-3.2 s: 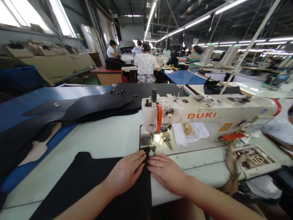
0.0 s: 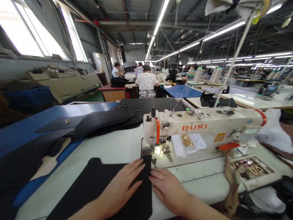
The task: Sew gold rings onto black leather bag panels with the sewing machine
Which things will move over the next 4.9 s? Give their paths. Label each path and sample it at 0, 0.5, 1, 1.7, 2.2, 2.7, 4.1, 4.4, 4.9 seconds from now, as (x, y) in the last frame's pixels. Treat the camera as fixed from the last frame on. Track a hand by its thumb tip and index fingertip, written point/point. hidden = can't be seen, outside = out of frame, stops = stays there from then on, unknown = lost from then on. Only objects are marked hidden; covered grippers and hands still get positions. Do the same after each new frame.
black leather bag panel: (104, 188) (111, 183) (119, 175) (116, 176) stops
small black leather strip: hidden hidden hidden (160, 163) (145, 165) (147, 165) (156, 171) (156, 174) (157, 180)
gold ring: hidden hidden hidden hidden hidden hidden (163, 171) (162, 174) (155, 182)
left hand: (139, 182)/(144, 166) (145, 182)/(148, 163) (144, 183)/(147, 163) (155, 164)/(155, 165) (147, 165)/(145, 165) (147, 167)/(146, 166) (151, 175)/(151, 175) (154, 177)/(153, 177) (155, 182)/(153, 181)
right hand: (152, 189)/(147, 182) (166, 142)/(164, 144) (170, 142)/(167, 143) (168, 158)/(165, 158) (179, 129)/(177, 127) (180, 132)/(179, 132) (164, 171)/(164, 172) (164, 174)/(164, 173) (158, 182)/(157, 180)

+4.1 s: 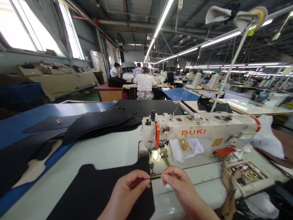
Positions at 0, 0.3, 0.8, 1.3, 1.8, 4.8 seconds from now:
small black leather strip: (155, 177) (155, 181) (156, 188) (147, 193) (148, 191) hidden
gold ring: (162, 177) (161, 181) (154, 190) (149, 193) (151, 191) hidden
left hand: (150, 182)/(150, 182) (153, 184)/(151, 184) (154, 189)/(151, 188) (147, 190)/(145, 191) (154, 190)/(151, 190) unknown
right hand: (164, 178)/(163, 178) (163, 181)/(163, 180) (157, 190)/(156, 187) (152, 193)/(153, 191) (150, 191)/(154, 190) unknown

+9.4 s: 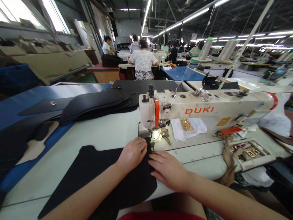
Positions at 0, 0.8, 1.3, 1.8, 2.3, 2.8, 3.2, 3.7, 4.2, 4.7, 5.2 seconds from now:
black leather bag panel: (103, 175) (103, 174) (104, 173) (105, 171) (106, 170) (105, 172) (105, 173) (104, 173) (105, 174) (104, 173) (109, 163)
left hand: (146, 145)/(147, 150) (147, 147)/(147, 151) (149, 147)/(149, 149) (148, 147)/(149, 149) (149, 147)/(149, 149) (149, 146)/(150, 148) (149, 146)/(150, 148) (149, 146)/(150, 148) (149, 146)/(150, 148) (146, 150)/(150, 145) (148, 144)/(152, 140)
right hand: (152, 174)/(148, 164) (151, 163)/(148, 157) (152, 163)/(148, 158) (152, 163)/(147, 158) (151, 163)/(147, 158) (151, 162)/(147, 158) (151, 153)/(149, 150) (151, 153)/(149, 151) (151, 154)/(149, 150) (151, 153)/(149, 150) (153, 147)/(152, 145)

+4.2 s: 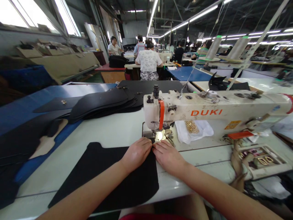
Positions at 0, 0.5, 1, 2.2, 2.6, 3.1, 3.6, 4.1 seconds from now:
black leather bag panel: (108, 173) (108, 172) (113, 163) (116, 154) stops
left hand: (153, 147)/(154, 149) (149, 151)/(153, 146) (151, 145)/(156, 141) (152, 140)/(156, 137) stops
right hand: (154, 155)/(152, 151) (155, 154)/(152, 151) (157, 148)/(155, 146) (157, 145)/(156, 145) (156, 145)/(156, 145) (156, 148)/(154, 147) stops

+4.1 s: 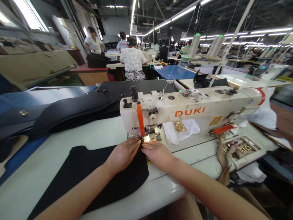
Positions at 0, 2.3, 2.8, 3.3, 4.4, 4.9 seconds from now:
black leather bag panel: (93, 174) (60, 108) (57, 110) stops
black leather bag panel: outside outside hidden hidden (64, 206) (77, 191)
left hand: (139, 147)/(142, 142) (85, 109)/(80, 105) outside outside (123, 175)/(126, 155) (129, 175)/(133, 157)

